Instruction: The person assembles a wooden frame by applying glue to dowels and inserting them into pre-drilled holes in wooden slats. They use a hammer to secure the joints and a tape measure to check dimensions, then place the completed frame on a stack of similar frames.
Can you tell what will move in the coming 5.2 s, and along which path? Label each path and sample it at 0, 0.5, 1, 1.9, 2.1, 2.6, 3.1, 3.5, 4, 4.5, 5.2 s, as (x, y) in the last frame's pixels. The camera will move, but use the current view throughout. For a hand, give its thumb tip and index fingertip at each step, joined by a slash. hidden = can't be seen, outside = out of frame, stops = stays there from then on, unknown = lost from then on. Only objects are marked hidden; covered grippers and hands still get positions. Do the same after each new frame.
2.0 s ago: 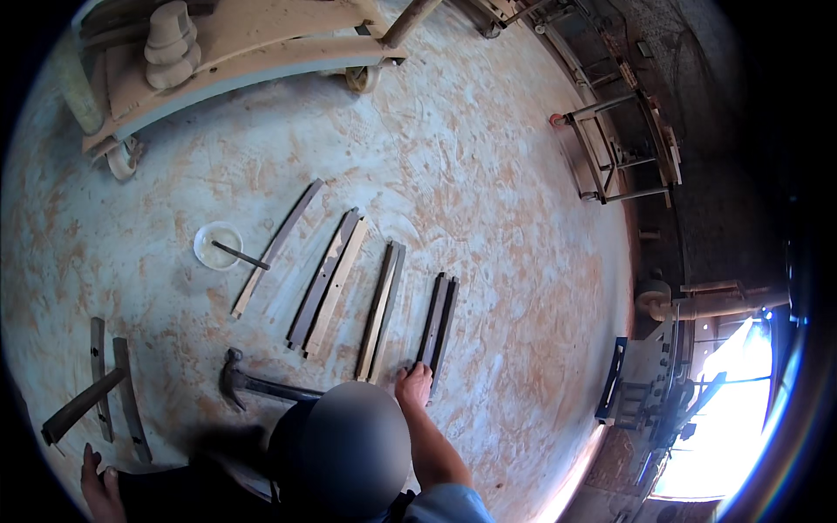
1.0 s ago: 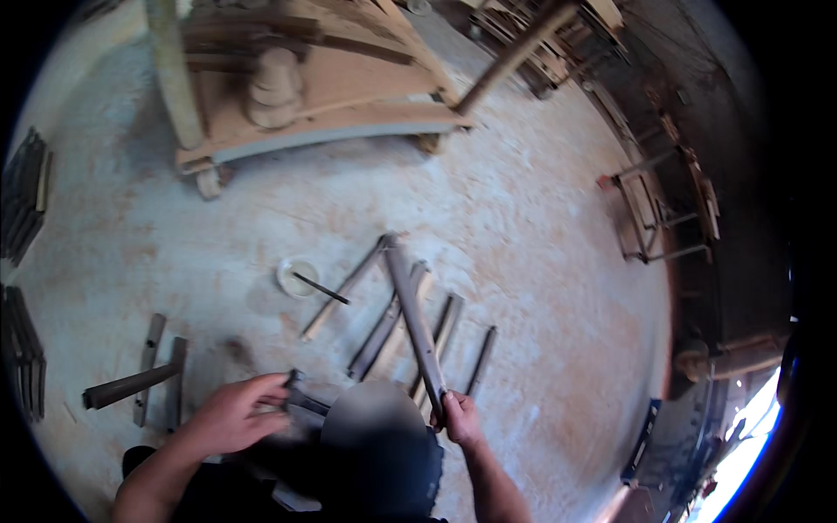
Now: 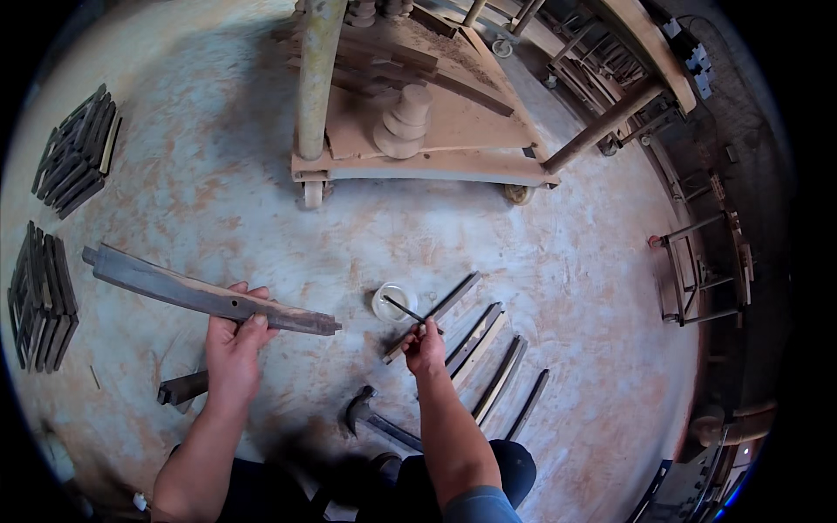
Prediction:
dark curved wooden slat: (209, 299) (206, 293) (225, 298) (234, 293) (235, 294) (228, 298) (229, 302) (231, 315) (234, 353) (257, 376) (311, 338)
thin black glue stick: (412, 314) (418, 306) (443, 304) (435, 331) (426, 337) (430, 339) (439, 333) (434, 336) (458, 324) (454, 322) (483, 317)
left hand: (257, 315)/(243, 285) (246, 300)/(232, 277) (248, 287)/(244, 286) (250, 281)/(248, 283) (255, 284)/(251, 284) (266, 301)/(255, 279) (275, 310)/(258, 280) (275, 334)/(258, 298) (306, 353)/(294, 343) (319, 363)/(313, 359) (310, 357)/(306, 339)
right hand: (429, 317)/(421, 324) (427, 300)/(423, 306) (470, 300)/(464, 307) (452, 336)/(439, 331) (444, 340)/(433, 335) (444, 339)/(435, 335) (450, 332)/(439, 328) (447, 332)/(433, 332) (480, 313)/(462, 321) (467, 312)/(456, 318) (503, 322)/(491, 319)

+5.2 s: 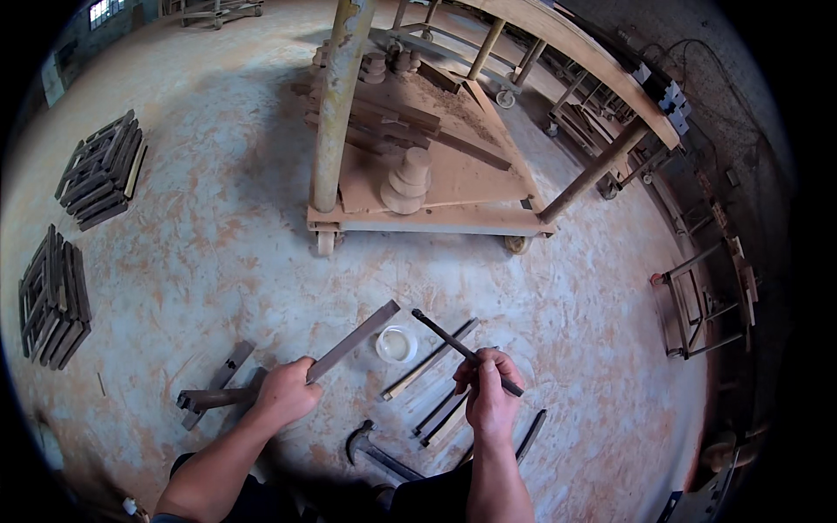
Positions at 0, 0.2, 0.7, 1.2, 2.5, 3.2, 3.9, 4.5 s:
dark curved wooden slat: (318, 369) (316, 369) (316, 371) (314, 372) (314, 382) (317, 384) (309, 364) (281, 344)
thin black glue stick: (467, 353) (447, 354) (452, 352) (436, 356) (435, 362) (428, 364) (415, 354) (393, 353)
left hand: (316, 385)/(313, 370) (313, 388)/(309, 374) (317, 389)/(305, 371) (316, 389)/(306, 365) (311, 398)/(302, 376) (310, 401)/(307, 380) (315, 387)/(312, 376) (291, 372)/(290, 357)
right hand: (487, 358)/(476, 356) (462, 359)/(452, 357) (457, 359)/(453, 354) (443, 361)/(441, 357) (441, 360)/(439, 357) (430, 364)/(429, 359) (440, 348)/(436, 349) (412, 363)/(411, 371)

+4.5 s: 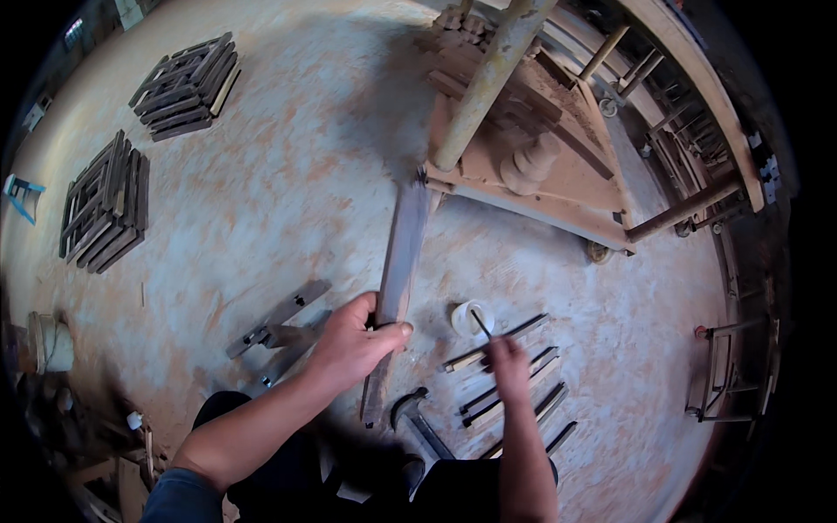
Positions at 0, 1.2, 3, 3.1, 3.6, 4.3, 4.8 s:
dark curved wooden slat: (394, 294) (177, 349) (208, 389) (208, 389) (222, 391) (218, 389) (229, 393)
claw hammer: (430, 435) (430, 435) (430, 435) (430, 435) (430, 435) (431, 419) (369, 343)
wooden rail with attached slat: (298, 343) (298, 343) (284, 345) (285, 345) (279, 350) stops
left hand: (396, 326)/(398, 310) (197, 354)/(183, 343) (234, 390)/(222, 379) (234, 388)/(223, 378) (244, 391)/(233, 379) (242, 389)/(236, 378) (249, 393)/(238, 382)
right hand: (490, 343)/(485, 350) (395, 397)/(410, 392) (294, 329)/(300, 316) (293, 329)/(300, 317) (330, 352)/(341, 323) (418, 414)/(430, 406) (357, 374)/(353, 344)

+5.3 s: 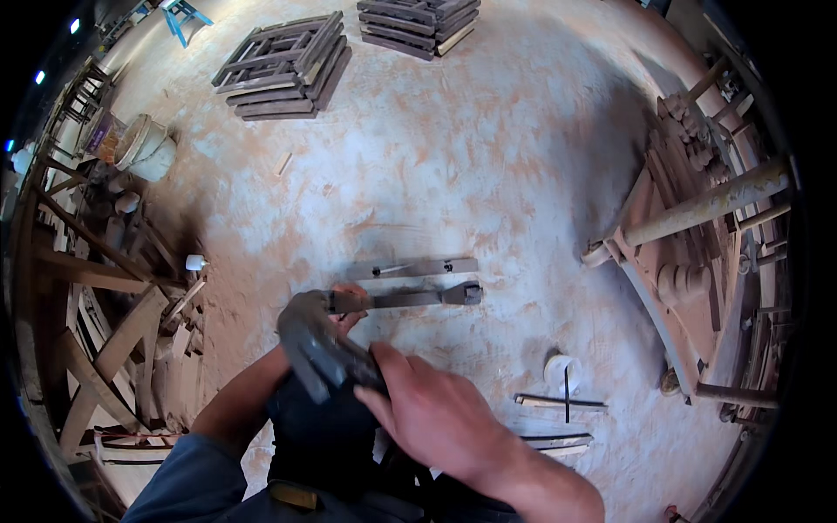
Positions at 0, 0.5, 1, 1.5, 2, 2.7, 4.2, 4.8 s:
dark curved wooden slat: (345, 302) (346, 300) (348, 298) (349, 297) (346, 250) (411, 309) (401, 278) (380, 262)
claw hammer: (373, 375) (363, 352) (354, 350) (454, 394) (518, 392) (548, 420) (572, 426) (563, 421)
wooden rail with attached slat: (412, 298) (412, 298) (412, 298) (420, 297) (430, 320) (511, 383) (474, 219) (463, 210)
left hand: (363, 313)/(363, 302) (360, 318)/(364, 296) (364, 320)/(366, 296) (364, 313)/(365, 299) (371, 286)/(368, 275) (417, 296)/(420, 299) (456, 253)/(431, 222) (443, 237)/(418, 209)
right hand: (371, 398)/(387, 354) (366, 369)/(391, 346) (366, 365)/(395, 347) (443, 398)/(463, 379) (529, 369)/(526, 372) (550, 386)/(534, 366) (579, 386)/(572, 373) (565, 385)/(561, 372)

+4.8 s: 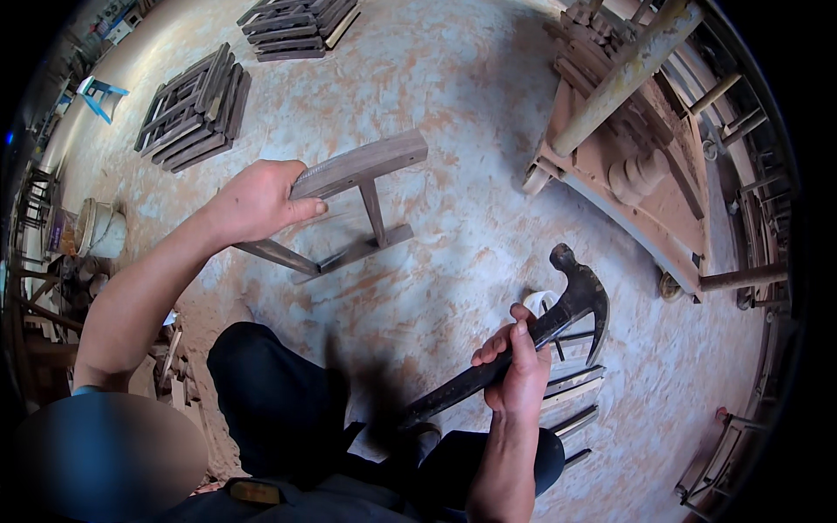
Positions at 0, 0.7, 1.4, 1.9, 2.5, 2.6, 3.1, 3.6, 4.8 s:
dark curved wooden slat: (272, 252) (273, 232) (280, 238) (283, 257) hidden hidden hidden (270, 258) hidden
claw hammer: (504, 362) (505, 357) (502, 333) (472, 242) (435, 237) (436, 231) (428, 232) (426, 282) (370, 298)
wooden rail with attached slat: (333, 177) (331, 145) (336, 149) (265, 166) (245, 183) (245, 181) (223, 188) (208, 188) (252, 155)
left hand: (319, 208)/(295, 192) (315, 170)/(298, 154) (310, 183)/(288, 165) (320, 214)/(294, 200) (330, 222)/(307, 206) (332, 222)/(309, 205) (305, 222)/(292, 177) (250, 266)/(229, 240) (254, 274)/(231, 243)
right hand: (517, 321)/(514, 309) (513, 322)/(505, 312) (491, 312)/(490, 314) (452, 261)/(468, 234) (430, 259)/(457, 251) (430, 257)/(459, 253) (415, 253)/(451, 254) (410, 304)/(436, 288) (366, 304)/(378, 305)

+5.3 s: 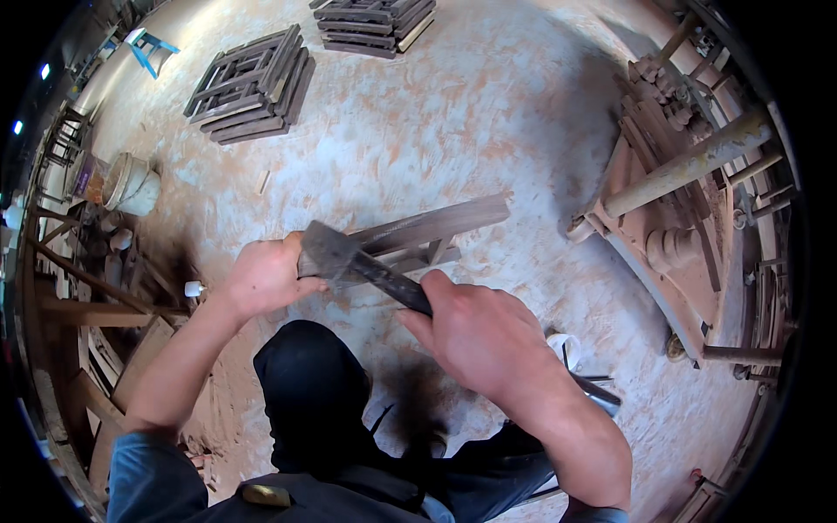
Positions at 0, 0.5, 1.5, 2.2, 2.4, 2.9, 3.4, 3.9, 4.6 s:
claw hammer: (416, 295) (403, 295) (525, 281) (510, 273) (430, 298) (389, 275) (465, 276) (510, 264) (515, 266)
wooden rail with attached slat: (392, 235) (385, 236) (386, 240) (361, 237) (350, 239) (351, 245) (368, 235) (400, 224) (403, 229)
left hand: (318, 285)/(304, 247) (318, 293)/(300, 242) (324, 289)/(310, 230) (310, 275)/(304, 234) (308, 271)/(294, 250) (310, 272)/(293, 260) (309, 277)/(299, 231) (397, 253)/(371, 214) (398, 265)/(377, 204)
right hand: (410, 319)/(442, 308) (398, 320)/(436, 307) (507, 300)/(535, 303) (497, 295)/(522, 298) (429, 316)/(458, 308) (388, 299)/(424, 286) (452, 296)/(485, 294) (504, 280)/(524, 285) (507, 286)/(533, 295)

